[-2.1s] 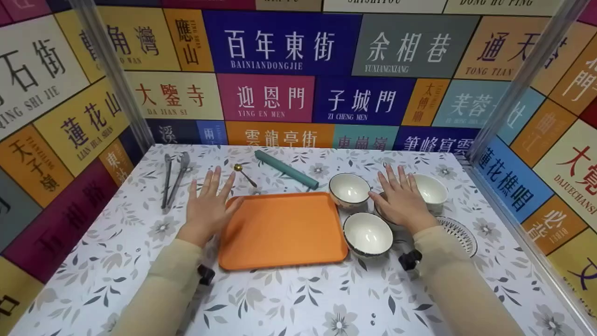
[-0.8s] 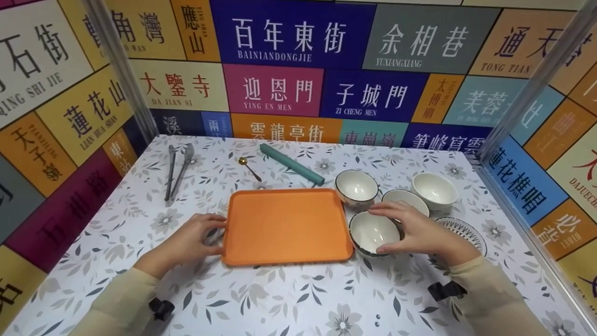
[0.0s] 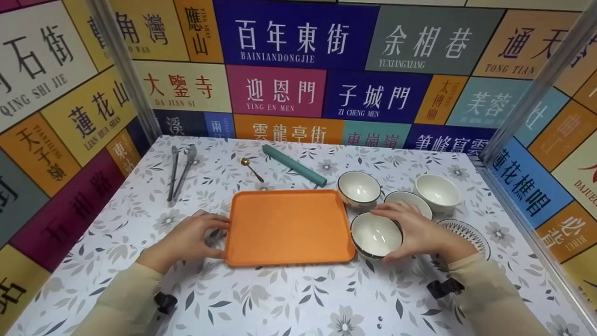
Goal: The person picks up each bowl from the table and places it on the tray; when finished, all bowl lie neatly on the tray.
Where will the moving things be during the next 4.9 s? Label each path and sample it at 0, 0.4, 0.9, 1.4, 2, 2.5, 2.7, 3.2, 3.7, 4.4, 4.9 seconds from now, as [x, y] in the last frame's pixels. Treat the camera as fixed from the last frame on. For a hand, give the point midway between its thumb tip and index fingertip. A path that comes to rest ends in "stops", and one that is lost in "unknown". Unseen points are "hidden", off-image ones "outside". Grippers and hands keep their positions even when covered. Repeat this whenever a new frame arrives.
cream bowl with dark rim: [376, 234] [375, 230] [356, 225] [320, 220] [287, 203] [260, 196] [253, 194] stops
right hand: [383, 231] [380, 227] [363, 221] [326, 215] [294, 198] [268, 191] [261, 189] [257, 186] [256, 186] [280, 187] [322, 188]

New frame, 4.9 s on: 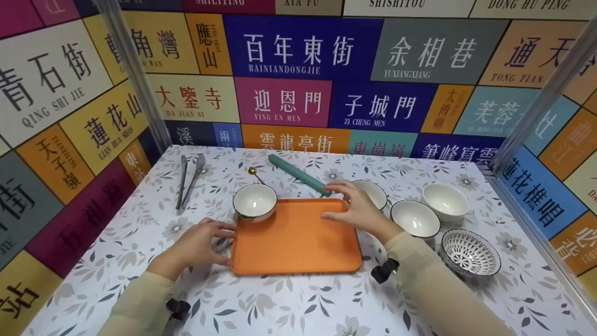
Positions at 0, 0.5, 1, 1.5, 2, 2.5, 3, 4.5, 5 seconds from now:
cream bowl with dark rim: [370, 195] [370, 195] [365, 197] [364, 196] [366, 194] [358, 196] [334, 214] [263, 248] [257, 248]
right hand: [327, 197] [359, 192] [370, 191] [372, 193] [372, 190] [363, 192] [340, 209] [274, 242] [266, 242]

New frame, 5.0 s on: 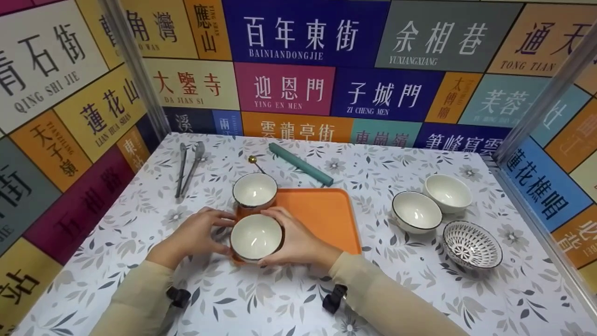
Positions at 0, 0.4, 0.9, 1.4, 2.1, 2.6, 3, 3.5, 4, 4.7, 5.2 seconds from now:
cream bowl with dark rim: [416, 212] [416, 212] [416, 212] [416, 212] [416, 212] [416, 212] [416, 211] [414, 210] [408, 203] [364, 209] [326, 210]
right hand: [266, 231] [272, 232] [311, 229] [351, 218] [393, 209] [414, 205] [421, 207] [419, 206] [412, 198] [368, 205] [331, 206]

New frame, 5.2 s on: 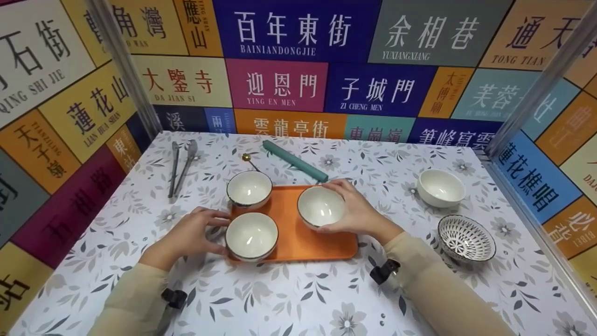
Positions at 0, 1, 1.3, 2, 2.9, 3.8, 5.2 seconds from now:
cream bowl with dark rim: [321, 207] [294, 207] stops
black-and-white patterned bowl: [466, 239] [466, 239] [466, 239] [466, 239] [466, 239] [464, 236] [403, 217]
right hand: [326, 202] [299, 202] [299, 201] [330, 208] [407, 209] [460, 225] [408, 213]

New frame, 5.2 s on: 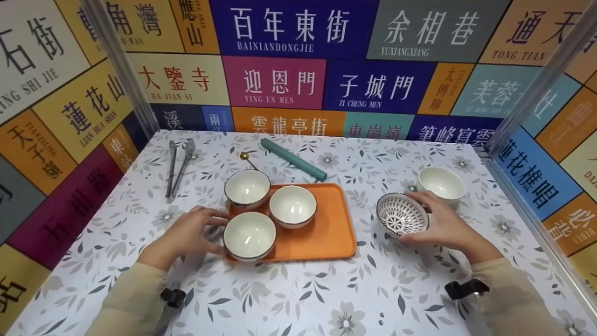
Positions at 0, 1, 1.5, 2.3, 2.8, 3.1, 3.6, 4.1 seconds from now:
black-and-white patterned bowl: [402, 216] [341, 186] [337, 186] stops
right hand: [407, 211] [348, 182] [343, 183] [343, 184] [371, 184] [395, 181] [436, 174] [449, 178]

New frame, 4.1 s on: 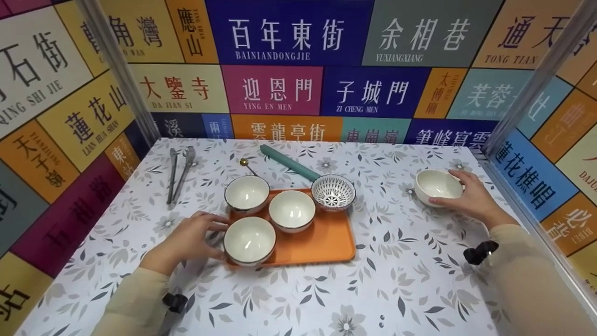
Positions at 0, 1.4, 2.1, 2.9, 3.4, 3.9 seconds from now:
plain white bowl: [438, 188] [429, 196] [399, 211] [356, 228] [343, 233] [339, 235]
right hand: [446, 180] [436, 188] [406, 205] [363, 224] [350, 228] [347, 229]

